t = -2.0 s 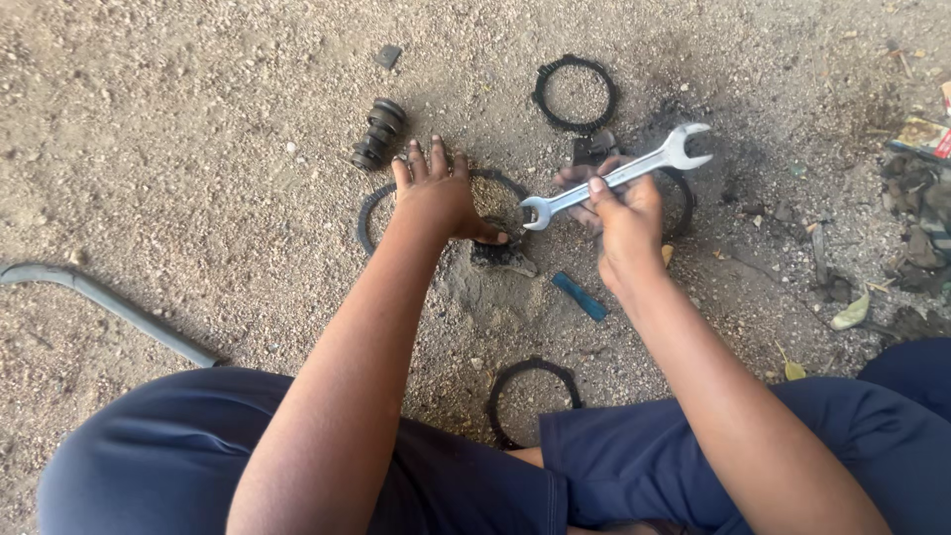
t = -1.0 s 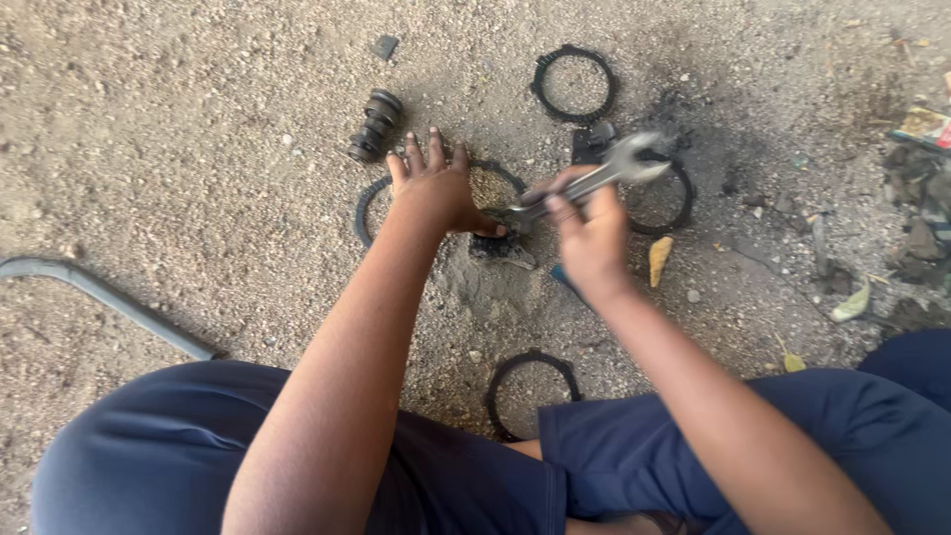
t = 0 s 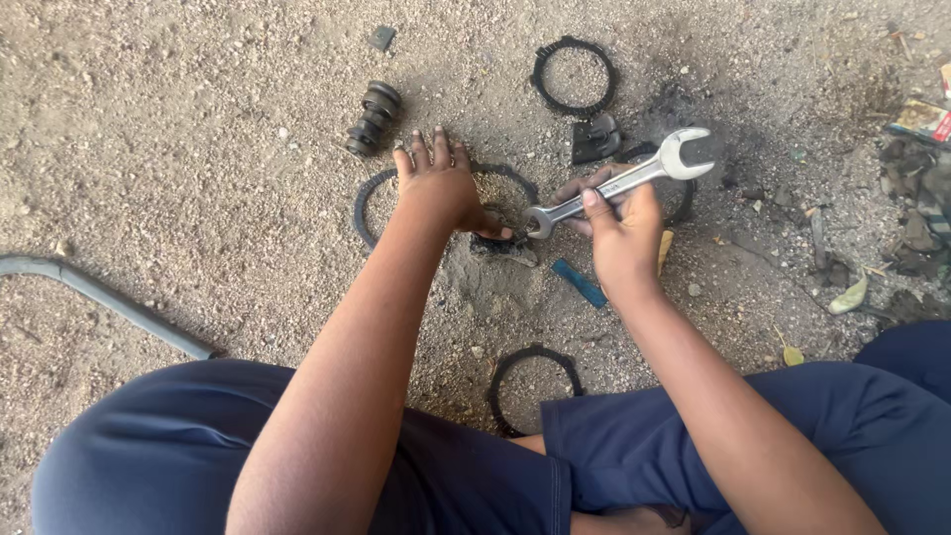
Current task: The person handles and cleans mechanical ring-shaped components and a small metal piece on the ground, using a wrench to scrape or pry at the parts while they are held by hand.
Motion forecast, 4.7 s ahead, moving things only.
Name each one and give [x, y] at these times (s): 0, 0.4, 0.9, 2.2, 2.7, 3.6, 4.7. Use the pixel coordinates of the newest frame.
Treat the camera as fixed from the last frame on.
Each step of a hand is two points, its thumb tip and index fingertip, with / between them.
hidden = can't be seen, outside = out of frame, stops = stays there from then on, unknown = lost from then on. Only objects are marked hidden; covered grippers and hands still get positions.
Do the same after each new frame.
silver open-ended wrench: [617, 184] [611, 187] [619, 181] [605, 180] [646, 154] [602, 227] [572, 262]
left hand: [512, 238]/[457, 137] [512, 236]/[458, 142] [513, 236]/[457, 144] [515, 236]/[459, 141] [515, 258]/[480, 145] [519, 256]/[484, 153] [509, 245]/[492, 150]
right hand: [589, 193]/[595, 178] [583, 198]/[588, 183] [592, 190]/[597, 175] [588, 182]/[589, 176] [622, 158]/[625, 147] [589, 224]/[596, 252] [561, 244]/[571, 261]

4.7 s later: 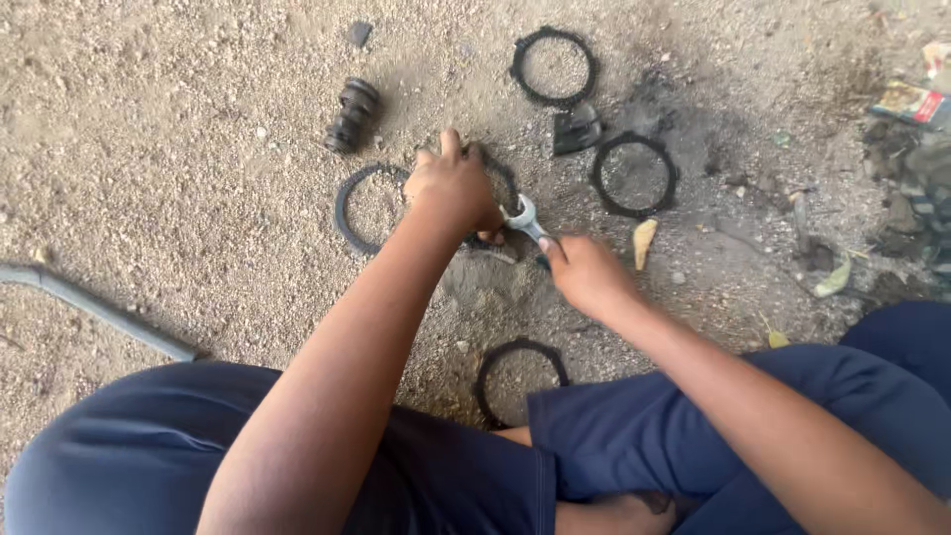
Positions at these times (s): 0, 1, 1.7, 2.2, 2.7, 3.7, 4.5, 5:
silver open-ended wrench: [557, 256] [578, 235] [645, 171] [759, 152] [689, 146] [601, 222] stops
blue scraper blade: [555, 281] [555, 281] [555, 281] [555, 281] [555, 281] [534, 291] [552, 228] [558, 231]
dark tabbed clutch ring: [473, 198] [471, 206] [465, 199] [497, 195] [500, 183] [480, 220] stops
left hand: [491, 241]/[470, 146] [489, 250]/[469, 143] [491, 250]/[469, 139] [497, 248]/[501, 133] [503, 245]/[499, 128] [485, 214]/[475, 176] [498, 260]/[480, 159] [504, 283]/[523, 169]
right hand: [545, 238]/[556, 255] [573, 219]/[575, 232] [577, 211]/[576, 219] [772, 125]/[733, 153] [704, 124]/[675, 152] [532, 301]/[544, 293] [550, 230]/[524, 215] [532, 238]/[546, 234]

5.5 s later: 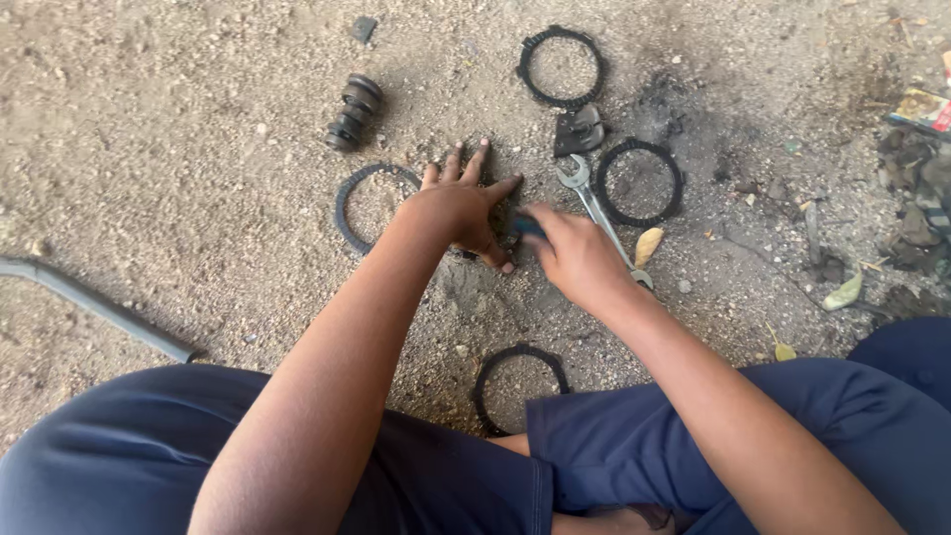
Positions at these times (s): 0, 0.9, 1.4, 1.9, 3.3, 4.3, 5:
blue scraper blade: [529, 227] [525, 243] [526, 246] [537, 245] [517, 252] [538, 221] [524, 237]
right hand: [530, 239]/[530, 210] [523, 246]/[515, 224] [525, 253]/[512, 232] [530, 245]/[530, 229] [517, 246]/[514, 236] [520, 233]/[522, 222] [515, 245]/[512, 233]

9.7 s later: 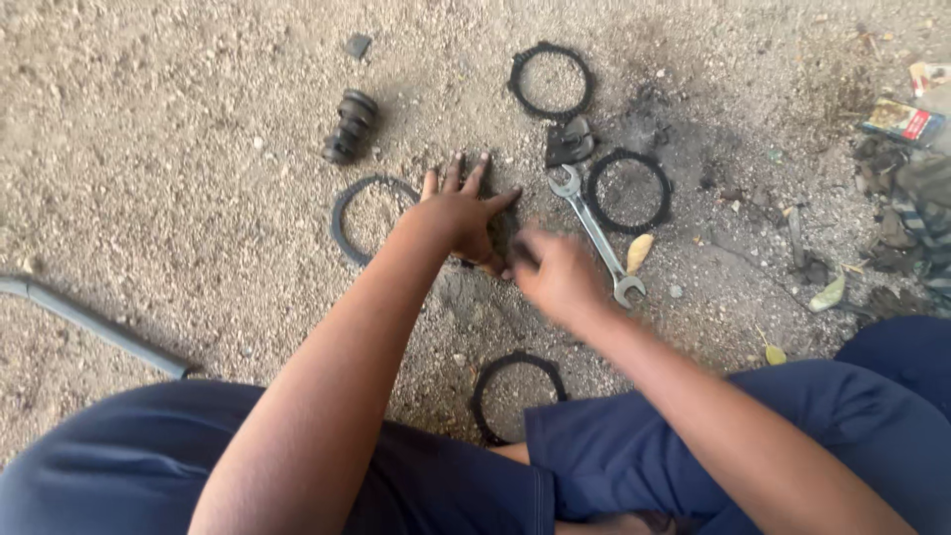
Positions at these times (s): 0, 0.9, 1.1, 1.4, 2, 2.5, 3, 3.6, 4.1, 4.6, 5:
blue scraper blade: [525, 254] [535, 234] [541, 241] [574, 203] [471, 311] [573, 221] [543, 220] [553, 209] [526, 218] [524, 211] [533, 219]
dark tabbed clutch ring: [477, 226] [475, 223] [477, 225] [468, 224] [444, 186] [470, 203] [475, 205] [461, 195] stops
left hand: [507, 285]/[520, 191] [505, 284]/[520, 190] [513, 285]/[522, 193] [498, 284]/[520, 193] [477, 239]/[494, 143] [497, 266]/[521, 158] [506, 272]/[524, 177] [486, 262]/[508, 183] [491, 257]/[506, 181] [493, 251]/[506, 172] [485, 261]/[507, 175]
right hand: [521, 256]/[520, 244] [518, 250]/[516, 234] [533, 247]/[535, 237] [560, 204]/[560, 190] [466, 326]/[456, 321] [548, 229]/[543, 219] [527, 230]/[529, 213] [538, 213]/[537, 200] [512, 228]/[510, 214] [513, 220]/[506, 206] [522, 219]/[523, 208]

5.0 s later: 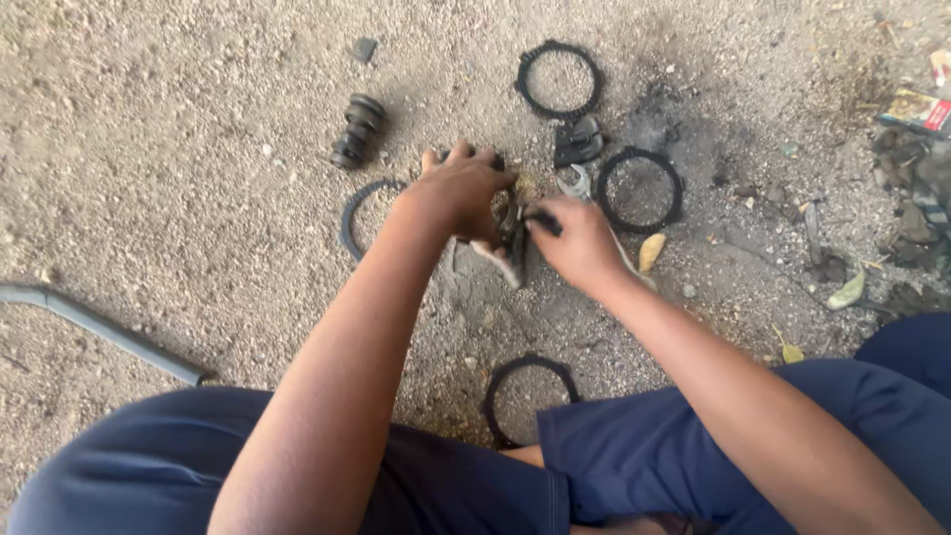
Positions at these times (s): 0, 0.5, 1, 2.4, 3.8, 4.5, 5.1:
blue scraper blade: [544, 221] [527, 227] [520, 233] [523, 238] [546, 230] [523, 239] [522, 233]
dark tabbed clutch ring: [471, 201] [470, 202] [467, 196] [485, 186] [448, 213] [462, 209] [462, 199]
left hand: [496, 264]/[517, 179] [500, 260]/[514, 182] [500, 246]/[474, 151] [460, 195]/[442, 204] [482, 241]/[467, 223] [486, 238]/[478, 231] [494, 257]/[478, 235]
right hand: [533, 222]/[533, 211] [519, 228]/[520, 208] [515, 234]/[521, 218] [519, 234]/[514, 219] [556, 230]/[534, 199] [528, 243]/[511, 220] [532, 242]/[508, 218]

